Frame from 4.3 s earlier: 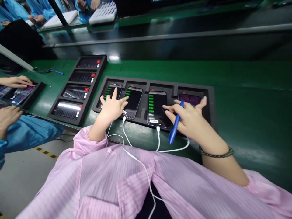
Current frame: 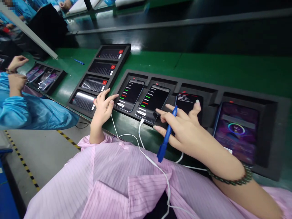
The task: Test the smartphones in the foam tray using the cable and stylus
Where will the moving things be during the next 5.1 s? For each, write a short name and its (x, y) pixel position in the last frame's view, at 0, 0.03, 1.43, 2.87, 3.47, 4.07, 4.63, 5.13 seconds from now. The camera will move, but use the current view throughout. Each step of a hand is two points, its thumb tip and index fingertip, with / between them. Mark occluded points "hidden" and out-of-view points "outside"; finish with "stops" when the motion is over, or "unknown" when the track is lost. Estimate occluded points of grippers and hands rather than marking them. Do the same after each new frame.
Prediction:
blue stylus pen: (167, 134) (167, 134) (161, 129) (288, 168) (269, 159) (265, 159) (268, 155) (273, 157)
white cable: (196, 168) (196, 168) (196, 168) (227, 176) (226, 170) (224, 174) (219, 173) (219, 173)
left hand: (113, 100)/(117, 96) (113, 101)/(118, 97) (116, 98)/(120, 93) (211, 173)/(192, 166) (208, 165)/(202, 161) (222, 171)/(199, 156) (213, 166)/(189, 152) (215, 168)/(189, 154)
right hand: (157, 126)/(156, 120) (156, 127)/(156, 120) (151, 126)/(152, 110) (275, 140)/(275, 146) (258, 136)/(269, 138) (275, 142)/(278, 149) (268, 138)/(275, 147) (270, 138)/(278, 148)

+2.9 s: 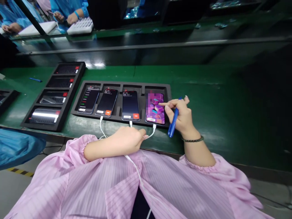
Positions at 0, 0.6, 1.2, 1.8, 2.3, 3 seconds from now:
blue stylus pen: (174, 119) (168, 118) (167, 119) (167, 116) (169, 116) (176, 124)
left hand: (146, 137)/(140, 139) (147, 134)/(146, 134) (151, 133)/(142, 131) (146, 132)/(137, 130) (148, 134)/(137, 132) (149, 137)/(138, 135)
right hand: (166, 107)/(168, 110) (160, 107)/(166, 107) (165, 107)/(170, 111) (162, 106)/(169, 111) (164, 106)/(171, 111) (168, 110)/(176, 114)

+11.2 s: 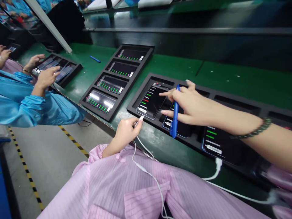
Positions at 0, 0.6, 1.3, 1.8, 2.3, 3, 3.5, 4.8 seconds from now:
blue stylus pen: (176, 113) (167, 91) (169, 85) hidden hidden outside outside outside
white cable: (141, 142) (143, 141) (142, 138) (145, 140) (140, 140) (143, 134) stops
white cable: (216, 173) (216, 173) (216, 173) (216, 173) (216, 173) (208, 174) (198, 173) hidden
white cable: (255, 200) (255, 200) (255, 200) (255, 200) (255, 200) (255, 200) (255, 200) (265, 202)
left hand: (141, 120)/(141, 125) (144, 118)/(140, 124) (146, 117)/(139, 124) (144, 122)/(136, 128) (138, 122)/(134, 126) (220, 164)/(198, 161) (206, 154)/(196, 160) (258, 206)/(231, 196)
right hand: (161, 112)/(164, 104) (156, 91)/(165, 86) (162, 81)/(174, 80) unknown

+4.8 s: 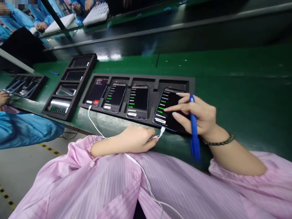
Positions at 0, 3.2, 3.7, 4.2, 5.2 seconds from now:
blue stylus pen: (194, 127) (120, 122) hidden hidden (153, 138)
white cable: (159, 136) hidden hidden (153, 152) (118, 127)
right hand: (173, 112)/(169, 114) (111, 113)/(112, 112) unknown

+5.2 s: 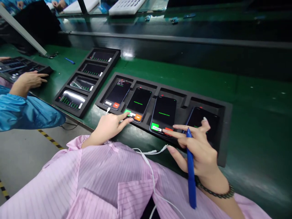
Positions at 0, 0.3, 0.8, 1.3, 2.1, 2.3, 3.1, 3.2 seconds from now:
blue stylus pen: (191, 168) (194, 169) (195, 176) (173, 159) (175, 158) (177, 158) (177, 157) (184, 156)
white cable: (108, 111) (108, 111) (108, 111) (108, 111) (108, 111) (108, 111) (105, 124) (104, 124)
left hand: (130, 120)/(127, 113) (122, 115)/(119, 108) (119, 116)/(119, 112) (117, 115)/(116, 109) (112, 107)/(109, 99) (108, 107)/(103, 96) (107, 111)/(103, 114) (110, 113)/(105, 115)
right hand: (168, 142)/(181, 152) (169, 142)/(182, 153) (166, 146)/(175, 154) (153, 138)/(159, 142) (156, 137)/(163, 143) (158, 136)/(165, 142) (159, 135)/(165, 139) (168, 132)/(173, 137)

